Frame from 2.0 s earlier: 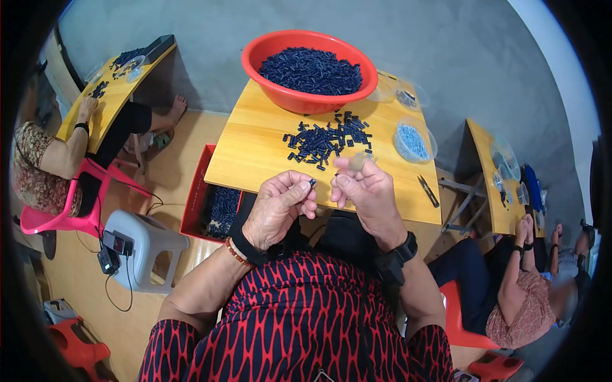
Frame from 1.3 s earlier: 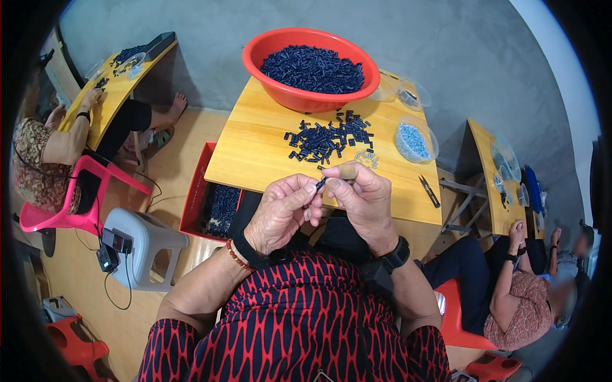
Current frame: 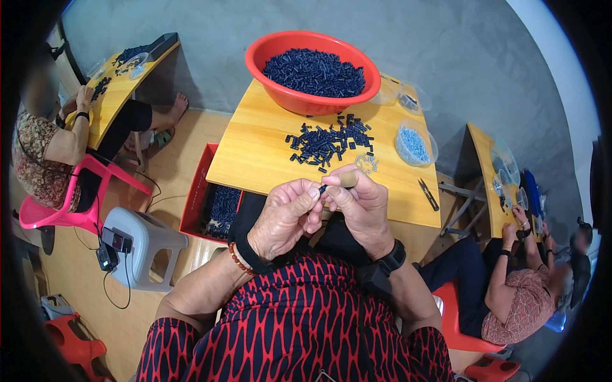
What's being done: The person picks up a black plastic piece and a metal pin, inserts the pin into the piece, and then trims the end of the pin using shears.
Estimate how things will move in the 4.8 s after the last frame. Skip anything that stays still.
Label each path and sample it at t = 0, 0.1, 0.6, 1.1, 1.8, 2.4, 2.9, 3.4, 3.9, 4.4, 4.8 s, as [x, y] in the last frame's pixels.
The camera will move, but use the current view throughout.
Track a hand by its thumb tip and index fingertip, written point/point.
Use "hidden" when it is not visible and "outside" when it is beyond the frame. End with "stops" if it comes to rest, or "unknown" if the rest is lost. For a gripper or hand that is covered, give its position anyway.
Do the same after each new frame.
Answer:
black plastic piece with blue insert: [321, 190] [323, 190] [326, 195] [322, 187] [325, 190] [328, 191] [327, 193] [325, 194] [328, 199] [332, 204] [328, 206]
small black plastic piece: [325, 186] [326, 187] [326, 185] [326, 182] [328, 186] [331, 187] [329, 188] [331, 192] [333, 196] stops
left hand: [314, 187]/[322, 197] [315, 188]/[322, 197] [320, 192]/[324, 198] [314, 185]/[319, 190] [318, 191]/[321, 192] [322, 193]/[323, 195] [319, 193]/[323, 197] [321, 194]/[323, 202] [324, 202]/[323, 209] [322, 201]/[330, 205] [323, 204]/[325, 209]
right hand: [329, 189]/[326, 180] [329, 189]/[327, 180] [333, 195]/[328, 189] [330, 191]/[327, 176] [332, 190]/[334, 183] [334, 195]/[334, 175] [326, 206]/[331, 187] [324, 209]/[324, 188] [326, 217]/[323, 198] [331, 215]/[333, 194] [326, 219]/[330, 209]

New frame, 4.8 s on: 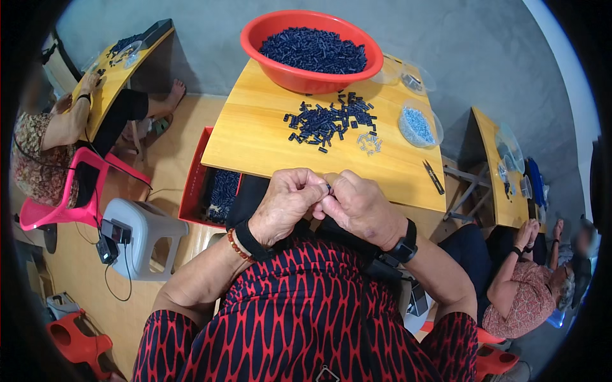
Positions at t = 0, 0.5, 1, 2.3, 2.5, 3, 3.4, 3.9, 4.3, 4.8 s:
black plastic piece with blue insert: [329, 188] [329, 183] [330, 184] [317, 170] [318, 171] [311, 170] [314, 167] stops
black shears: [433, 177] [433, 177] [433, 177] [433, 177] [433, 177] [433, 177] [431, 174] [355, 177] [338, 176] [339, 176]
left hand: [324, 186]/[326, 191] [322, 183]/[328, 186] [323, 182]/[331, 186] [308, 170]/[319, 173] [311, 170]/[321, 173] [305, 171]/[307, 171] [305, 170]/[311, 170] [302, 165]/[311, 167] [304, 166]/[312, 165] [306, 167]/[314, 164]
right hand: [327, 202]/[331, 191] [329, 199]/[329, 180] [347, 175]/[333, 172] [352, 151]/[344, 141] [350, 157]/[345, 144] [394, 175]/[391, 166] [433, 180]/[437, 177] [364, 186]/[365, 176] [343, 186]/[344, 173] [344, 186]/[344, 176]

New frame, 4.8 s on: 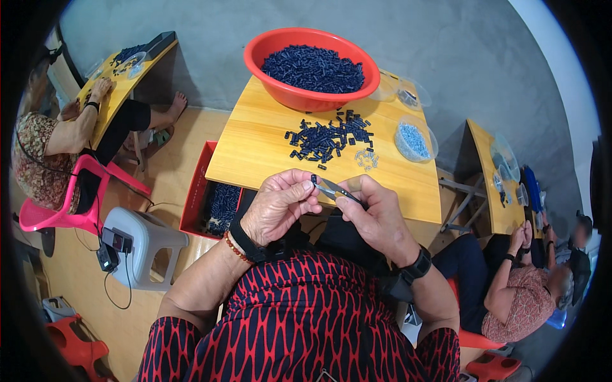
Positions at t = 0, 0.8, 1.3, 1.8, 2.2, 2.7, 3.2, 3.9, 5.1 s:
left hand: [307, 182]/[314, 180] [307, 179]/[312, 176] [306, 176]/[314, 178] [312, 182]/[311, 177] [307, 180]/[308, 174] [305, 178]/[311, 178] [310, 182]/[311, 180] [313, 186]/[313, 184] [318, 194]/[316, 190]
right hand: [343, 201]/[342, 191] [339, 196]/[334, 185] [340, 195]/[335, 188] [340, 197]/[336, 192] [338, 195]/[332, 187] [341, 195]/[336, 186] [341, 193]/[337, 187] [346, 200]/[341, 191] [327, 194]/[333, 188]

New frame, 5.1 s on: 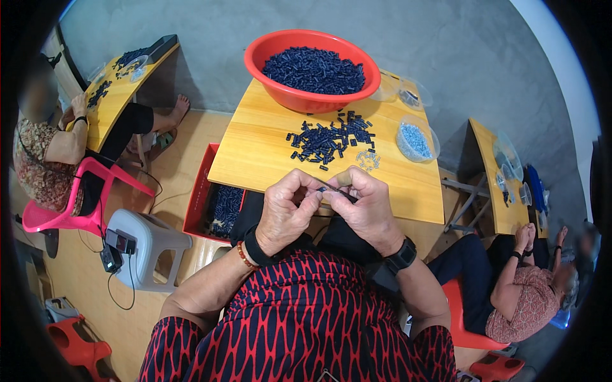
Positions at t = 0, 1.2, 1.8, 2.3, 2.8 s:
black plastic piece with blue insert: [321, 189] [326, 198] stops
black shears: [339, 192] [350, 192] [345, 184] [340, 172] [353, 173]
right hand: [327, 195]/[334, 189] [337, 203]/[343, 203] [343, 190]/[346, 189] [337, 177]/[344, 175] [345, 182]/[352, 184]

